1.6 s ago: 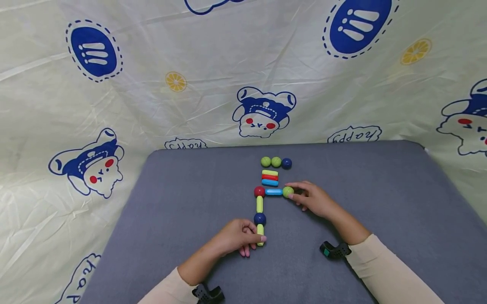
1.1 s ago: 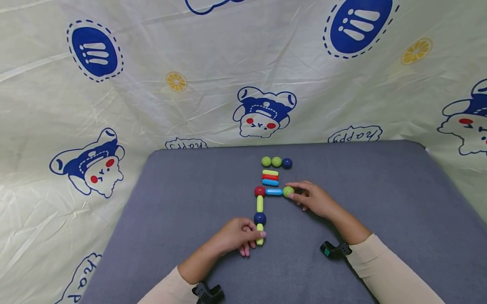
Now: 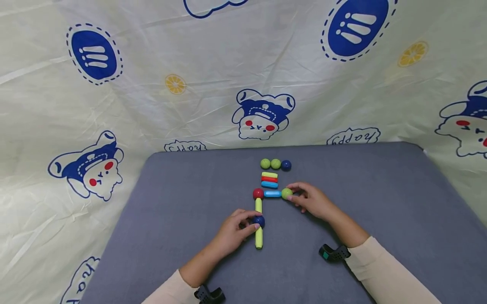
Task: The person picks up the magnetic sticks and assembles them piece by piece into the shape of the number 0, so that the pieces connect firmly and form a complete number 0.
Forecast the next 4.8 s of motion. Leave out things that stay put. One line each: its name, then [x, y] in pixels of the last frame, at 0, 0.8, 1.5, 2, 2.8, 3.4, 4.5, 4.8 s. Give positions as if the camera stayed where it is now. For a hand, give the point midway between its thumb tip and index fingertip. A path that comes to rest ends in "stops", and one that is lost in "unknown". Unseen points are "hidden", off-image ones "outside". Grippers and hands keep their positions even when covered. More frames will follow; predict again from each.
dark blue ball: [286, 165] [286, 165] [286, 164] [295, 171] [294, 186] [276, 218] [257, 257] [258, 253]
right hand: [295, 191] [298, 170] [293, 163] [301, 169] [300, 186] [282, 216] [264, 254] [264, 252]

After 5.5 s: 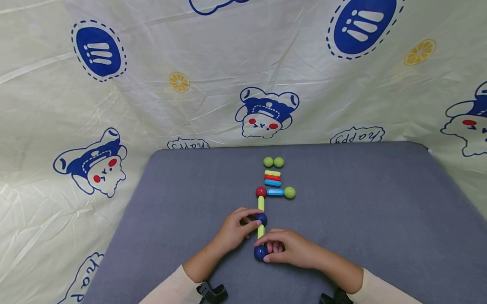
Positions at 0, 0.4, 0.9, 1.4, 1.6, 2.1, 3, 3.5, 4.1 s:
light blue magnetic stick: [272, 182] [272, 182] [272, 182] [272, 182] [272, 182] [272, 183] [273, 180] [274, 211] [275, 242]
right hand: [267, 250] [268, 244] [281, 216] [288, 187] [288, 182] [284, 181] [284, 181] [284, 210] [286, 240]

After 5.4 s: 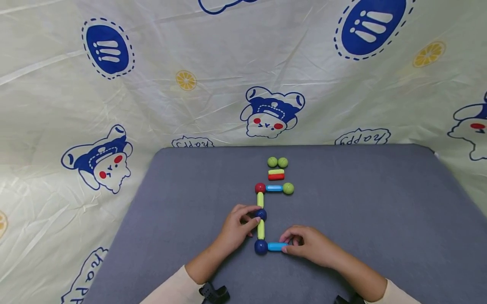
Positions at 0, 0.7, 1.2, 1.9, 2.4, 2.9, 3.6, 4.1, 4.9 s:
green ball: [283, 163] [283, 163] [283, 163] [283, 163] [283, 163] [283, 162] [290, 162] [296, 180] [294, 226]
left hand: [270, 212] [273, 243] stops

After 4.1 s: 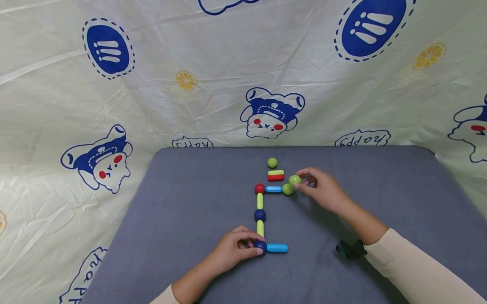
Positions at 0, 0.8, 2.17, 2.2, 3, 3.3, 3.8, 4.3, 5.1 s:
green ball: [295, 181] [294, 227] [295, 250] stops
right hand: [303, 180] [301, 225] [301, 247] [301, 247] [301, 246] [302, 247] [302, 246] [301, 246] [301, 220]

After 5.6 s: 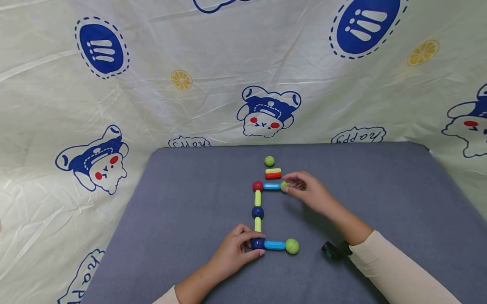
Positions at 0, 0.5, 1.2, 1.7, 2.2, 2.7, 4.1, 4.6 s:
red magnetic stick: [273, 176] [273, 176] [272, 176] [273, 173] [280, 169] [287, 190] [290, 225] [290, 225]
right hand: [291, 183] [284, 174] [280, 176] [281, 173] [287, 170] [295, 188] [298, 221] [298, 220]

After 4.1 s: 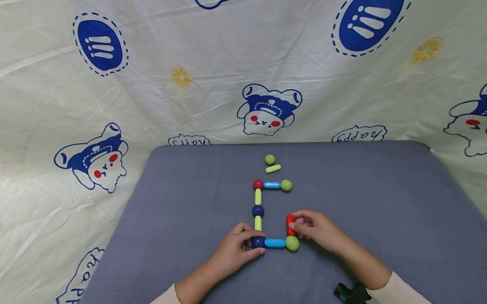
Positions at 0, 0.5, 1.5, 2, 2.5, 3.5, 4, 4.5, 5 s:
left hand: [274, 241] [274, 241] [273, 241] [274, 239] [289, 240] [297, 242] stops
right hand: [298, 220] [298, 219] [298, 219] [297, 219] [298, 218] [299, 212] [295, 178] [283, 160] [277, 159]

